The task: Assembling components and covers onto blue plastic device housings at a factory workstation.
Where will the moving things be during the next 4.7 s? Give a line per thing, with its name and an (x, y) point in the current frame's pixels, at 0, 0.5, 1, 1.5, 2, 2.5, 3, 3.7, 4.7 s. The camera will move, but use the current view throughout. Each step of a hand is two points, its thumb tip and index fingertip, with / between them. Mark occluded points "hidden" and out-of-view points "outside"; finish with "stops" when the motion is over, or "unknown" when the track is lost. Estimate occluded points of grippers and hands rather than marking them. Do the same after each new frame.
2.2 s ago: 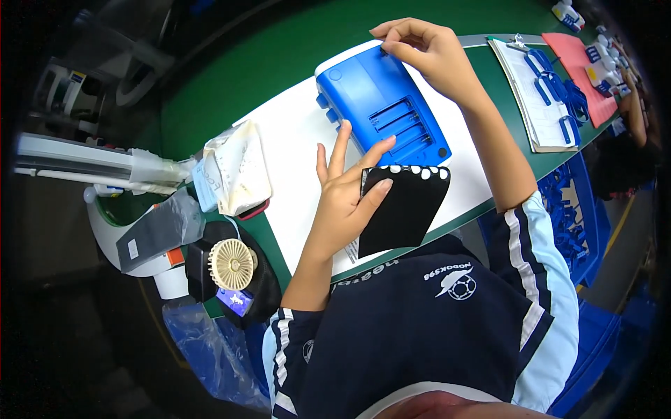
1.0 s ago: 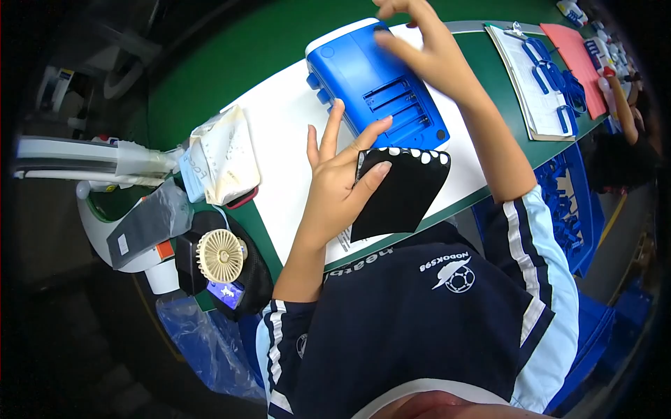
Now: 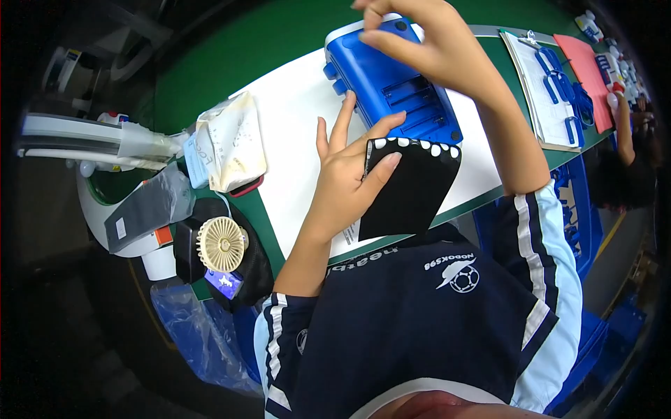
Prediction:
blue and white plastic toy housing: (390, 84) (385, 91) (399, 101) (391, 108) (399, 106) (396, 108) (398, 118) (380, 102) (363, 18)
black sheet of adhesive pads: (409, 186) (410, 185) (415, 183) (407, 190) (404, 186) (409, 199) (411, 202) (388, 215) (377, 201)
left hand: (402, 159)/(403, 141) (397, 172)/(408, 130) (400, 164)/(406, 140) (394, 154)/(403, 140) (400, 153)/(407, 132) (410, 182)/(379, 181) (412, 184)/(379, 181) (379, 188)/(382, 137) (356, 183)/(370, 155)
right hand: (373, 42)/(378, 27) (359, 33)/(362, 28) (359, 32)/(363, 18) (418, 154)/(420, 135) (430, 155)/(434, 146) (425, 153)/(432, 147) (423, 160)/(434, 153) (430, 115)/(405, 136) (425, 34)/(418, 30)

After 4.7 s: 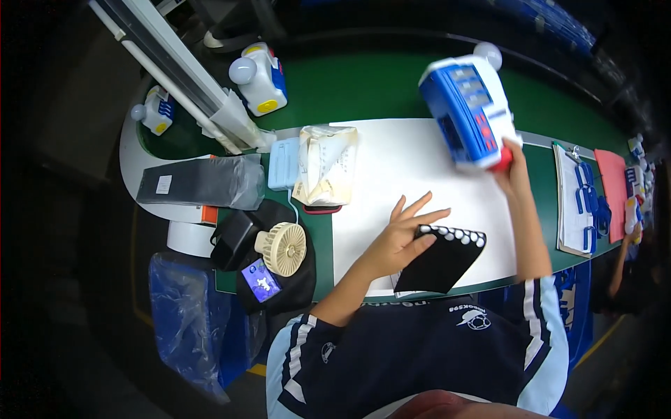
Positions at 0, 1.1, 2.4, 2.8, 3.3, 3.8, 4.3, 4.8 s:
blue and white plastic toy housing: (469, 111) (495, 66) (495, 66) hidden hidden hidden hidden hidden
blue and white plastic toy housing: (262, 80) (307, 64) (496, 190) (492, 194) stops
black sheet of adhesive pads: (442, 258) (382, 244) (489, 272) stops
left hand: (434, 239)/(446, 222) (353, 237)/(367, 212) (485, 266)/(477, 257) (485, 269)/(466, 263) (480, 266)/(463, 265) (475, 273)/(461, 266) unknown
right hand: (503, 138)/(498, 131) (275, 78)/(272, 43) (483, 131)/(483, 125) (498, 266)/(506, 253) (491, 264)/(501, 257) (511, 248)/(512, 246) (509, 243)/(510, 242) (507, 251)/(520, 242)

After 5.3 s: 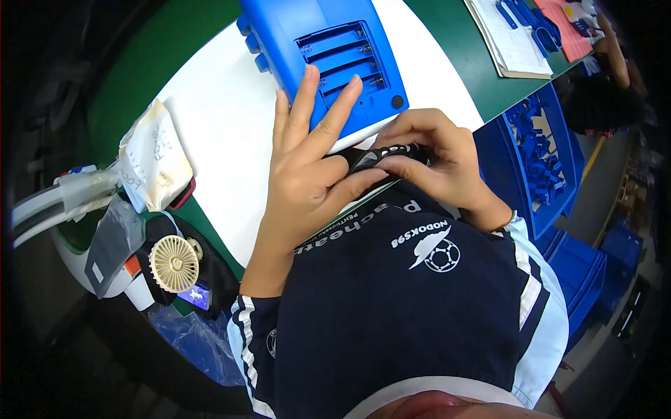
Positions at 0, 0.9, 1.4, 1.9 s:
blue and white plastic toy housing: (325, 61) (318, 44) stops
left hand: (375, 173)/(339, 177) (363, 161)/(334, 176) stops
right hand: (384, 166)/(389, 125) (408, 49)/(418, 37) outside outside

